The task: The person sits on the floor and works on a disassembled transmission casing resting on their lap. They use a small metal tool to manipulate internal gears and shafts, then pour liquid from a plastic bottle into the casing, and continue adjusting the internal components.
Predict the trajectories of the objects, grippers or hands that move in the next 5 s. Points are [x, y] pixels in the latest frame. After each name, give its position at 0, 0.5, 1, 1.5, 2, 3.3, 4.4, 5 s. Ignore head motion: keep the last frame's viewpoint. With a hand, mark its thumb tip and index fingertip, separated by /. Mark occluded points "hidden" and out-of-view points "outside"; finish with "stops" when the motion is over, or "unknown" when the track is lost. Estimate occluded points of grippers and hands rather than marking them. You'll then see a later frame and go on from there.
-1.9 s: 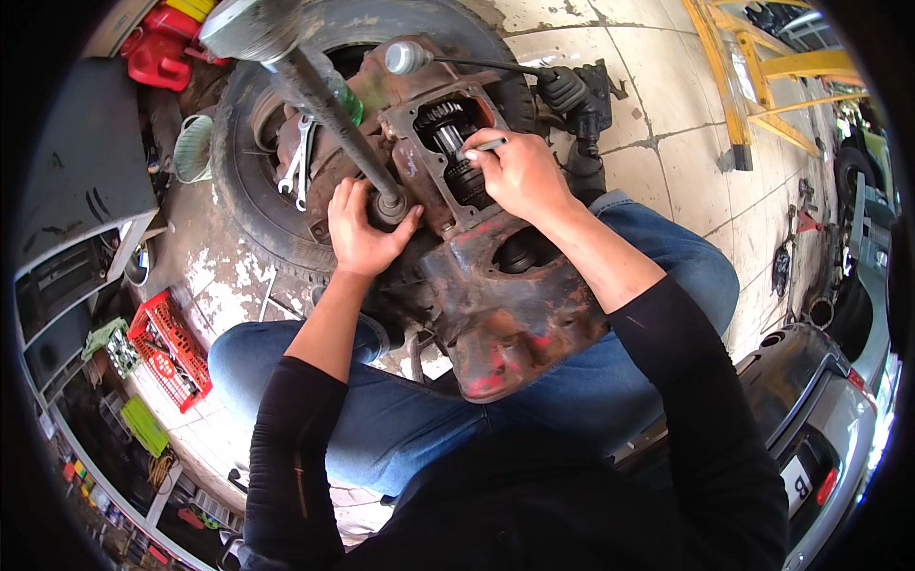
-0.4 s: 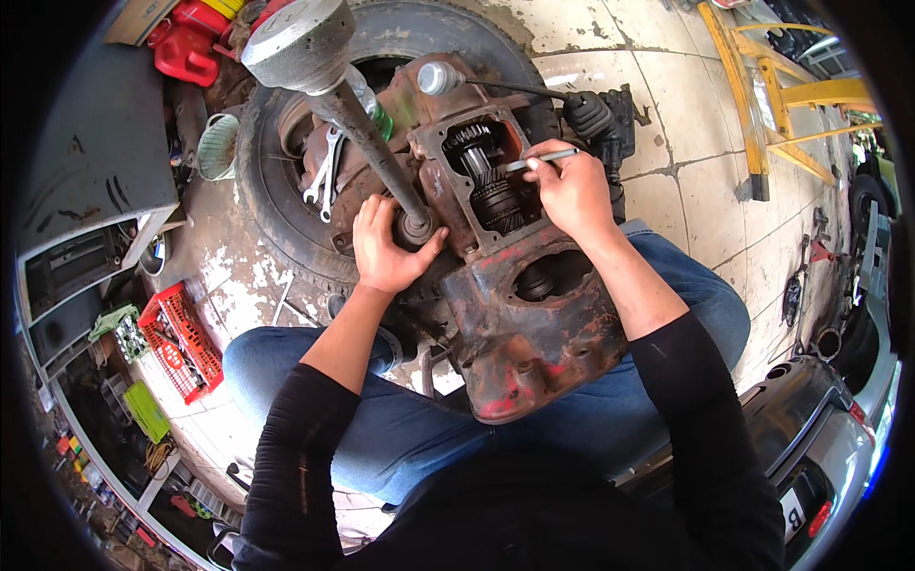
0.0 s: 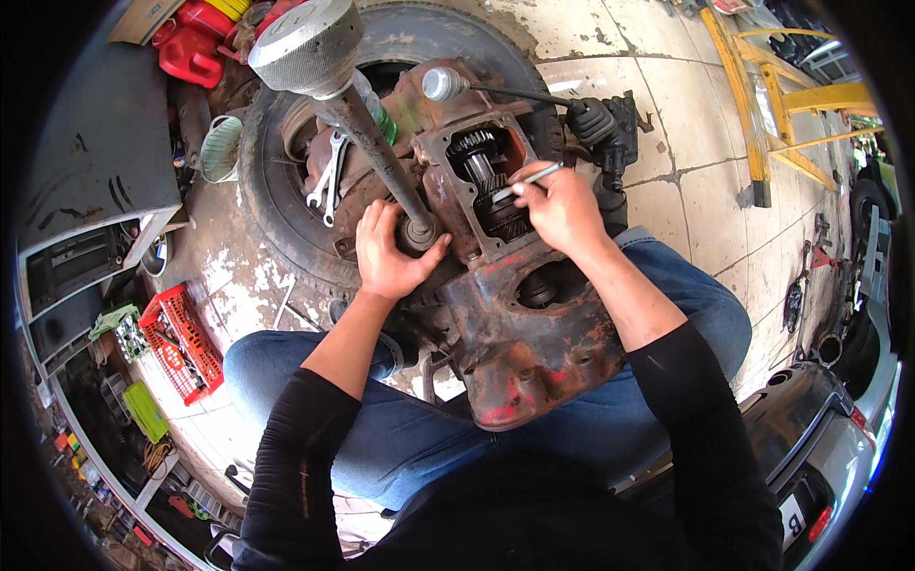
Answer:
small gray-handled brush tool: [523, 183] [527, 179] [530, 174] [525, 181] [520, 180] [529, 174] [512, 157] [508, 160]
right hand: [520, 185]/[516, 184] [520, 180]/[516, 179] [517, 175]/[512, 174] [521, 185]/[517, 182] [522, 181]/[516, 177] [524, 175]/[523, 176] [503, 161]/[492, 157] [500, 159]/[488, 158]

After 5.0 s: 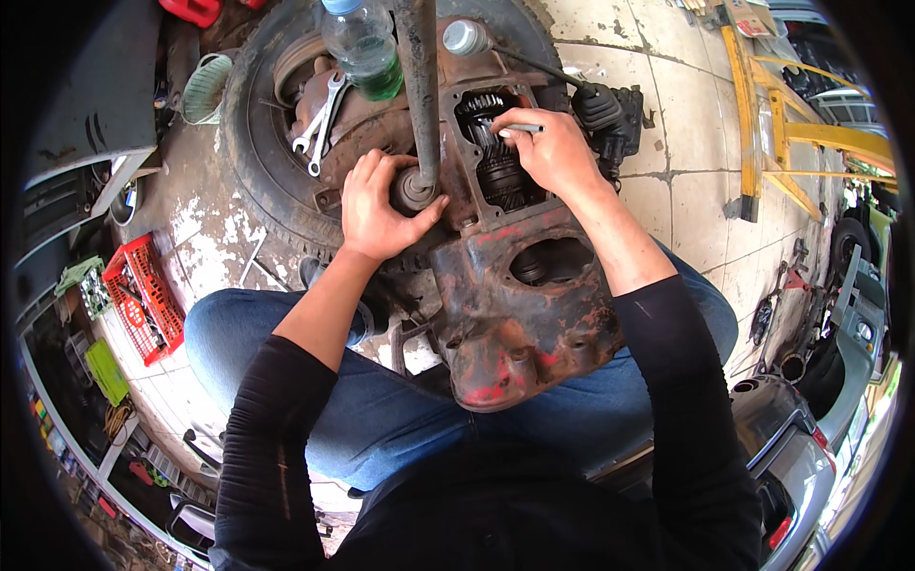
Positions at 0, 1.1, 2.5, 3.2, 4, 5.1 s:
small gray-handled brush tool: [516, 128] [502, 108] [512, 91] [493, 86] [510, 96] [501, 98]
right hand: [508, 127]/[495, 123] [493, 113]/[487, 111] [501, 92]/[491, 89] [490, 91]/[479, 91] [503, 96]/[495, 95] [494, 101]/[485, 100]

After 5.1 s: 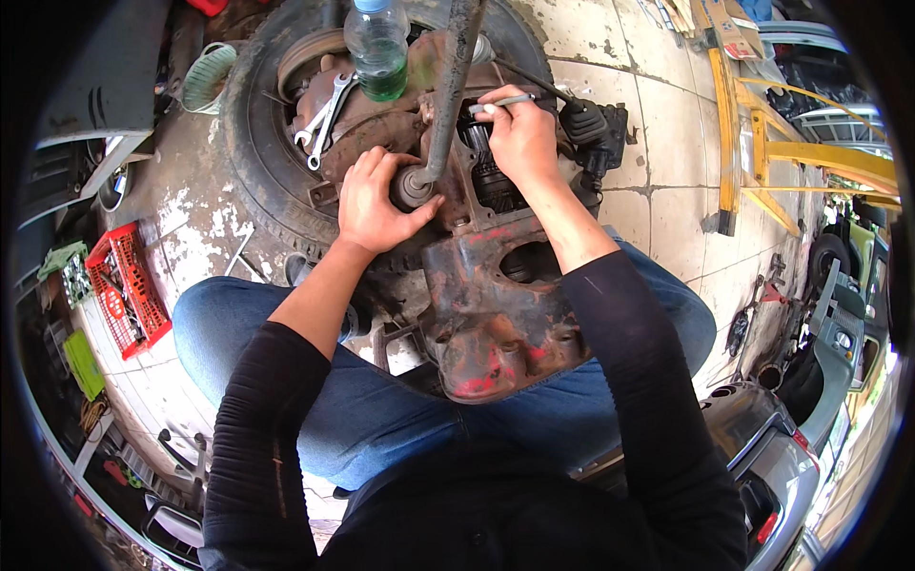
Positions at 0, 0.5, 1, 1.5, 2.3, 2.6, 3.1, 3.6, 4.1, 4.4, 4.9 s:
small gray-handled brush tool: [499, 103] [499, 95] [491, 95] [494, 94] [506, 88] [511, 85] [505, 87] [514, 83] [518, 85] [502, 93] [502, 98]
right hand: [492, 105]/[484, 103] [492, 96]/[486, 93] [489, 99]/[479, 97] [489, 96]/[483, 95] [503, 87]/[496, 86] [503, 89]/[495, 88] [496, 91]/[489, 89] [503, 89]/[499, 86] [505, 91]/[501, 90] [496, 92]/[492, 91] [497, 95]/[492, 93]

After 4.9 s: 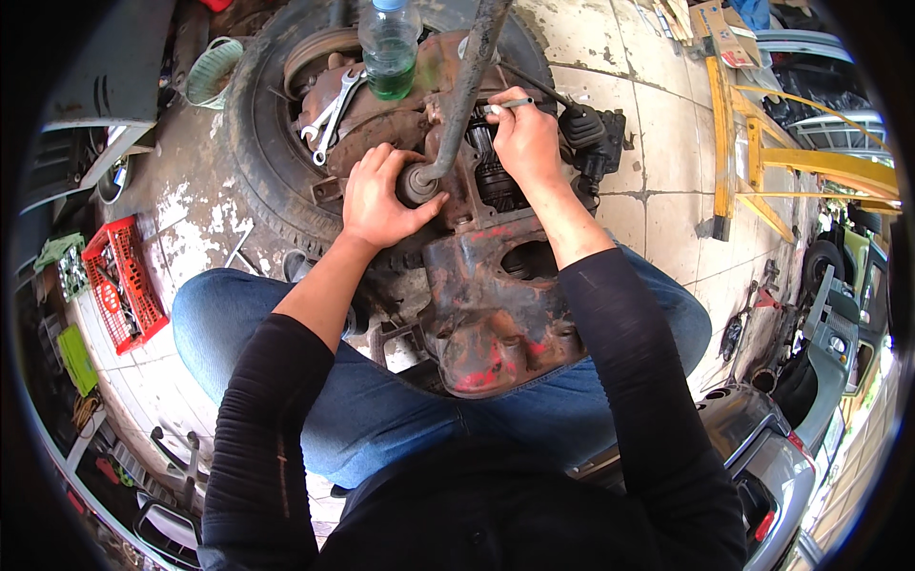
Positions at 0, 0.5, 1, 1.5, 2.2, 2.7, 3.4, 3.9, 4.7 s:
small gray-handled brush tool: [505, 106] [506, 97] [505, 100] [500, 98] [503, 104] [599, 164] [554, 162] [536, 172] [537, 180]
right hand: [500, 103]/[495, 100] [500, 99]/[497, 97] [498, 102]/[496, 100] [492, 98]/[490, 97] [500, 110]/[497, 107] [586, 154]/[573, 158] [540, 145]/[538, 167] [527, 164]/[524, 172] [520, 180]/[524, 184]

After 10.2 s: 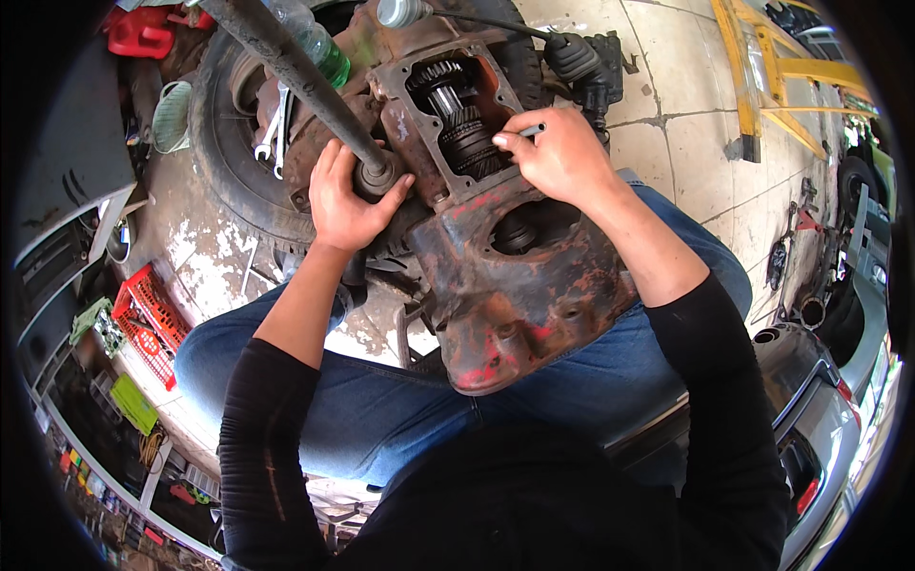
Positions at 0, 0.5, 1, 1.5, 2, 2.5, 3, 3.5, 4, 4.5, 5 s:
small gray-handled brush tool: [518, 136] [523, 130] [517, 139] [523, 132] [519, 138] [525, 133] [526, 111] [530, 110] [520, 111] [516, 112] [507, 120]
right hand: [501, 137]/[511, 137] [498, 135]/[508, 137] [496, 139]/[506, 142] [497, 134]/[507, 140] [497, 135]/[505, 137] [496, 131]/[504, 138] [500, 106]/[503, 114] [504, 113]/[511, 117] [491, 116]/[499, 119] [487, 119]/[496, 122] [482, 118]/[491, 124]

